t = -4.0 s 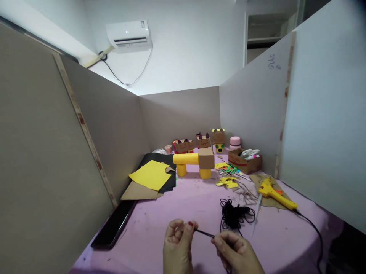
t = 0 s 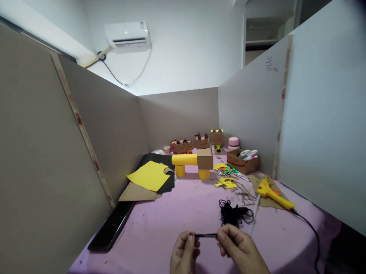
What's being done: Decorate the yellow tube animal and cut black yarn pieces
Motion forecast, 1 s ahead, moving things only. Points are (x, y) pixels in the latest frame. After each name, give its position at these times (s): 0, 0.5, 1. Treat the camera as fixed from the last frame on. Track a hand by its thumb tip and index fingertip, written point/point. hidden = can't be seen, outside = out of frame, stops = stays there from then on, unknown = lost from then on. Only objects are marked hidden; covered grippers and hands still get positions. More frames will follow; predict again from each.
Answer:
left hand: (190, 233)/(192, 235) (213, 249)/(217, 235) (212, 239)/(213, 242)
right hand: (218, 230)/(220, 247) (213, 239)/(212, 253) (217, 234)/(215, 247)

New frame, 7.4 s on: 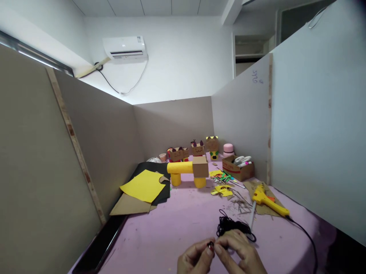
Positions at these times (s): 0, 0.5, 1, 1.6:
right hand: (215, 245)/(215, 254) (213, 247)/(218, 261) (223, 241)/(219, 215) (241, 225)/(224, 218)

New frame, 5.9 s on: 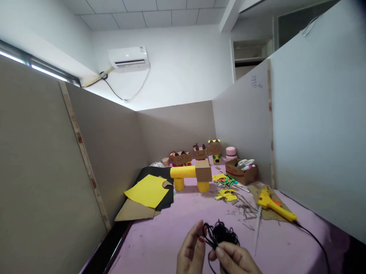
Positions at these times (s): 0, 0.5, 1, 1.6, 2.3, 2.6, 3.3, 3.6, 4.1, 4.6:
black yarn bundle: hidden (222, 237) (223, 236) (222, 237) (221, 237) (221, 235) (221, 239) (224, 245) (227, 246) (225, 249)

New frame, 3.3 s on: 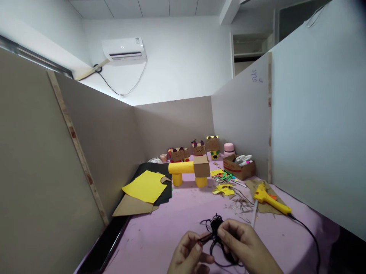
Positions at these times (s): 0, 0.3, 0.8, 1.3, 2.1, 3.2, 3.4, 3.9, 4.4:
black yarn bundle: (218, 232) (221, 238) (224, 238) (222, 241) (219, 238) (215, 233) (215, 233) (218, 232) (218, 233)
left hand: (203, 241)/(200, 244) (201, 238)/(196, 216) (215, 248)/(220, 260) unknown
right hand: (216, 226)/(221, 241) (215, 228)/(219, 241) (217, 226)/(225, 239) (215, 235)/(224, 243) (219, 251)/(231, 258) (212, 236)/(216, 248) (212, 235)/(218, 248) (216, 230)/(222, 239) (216, 235)/(224, 246)

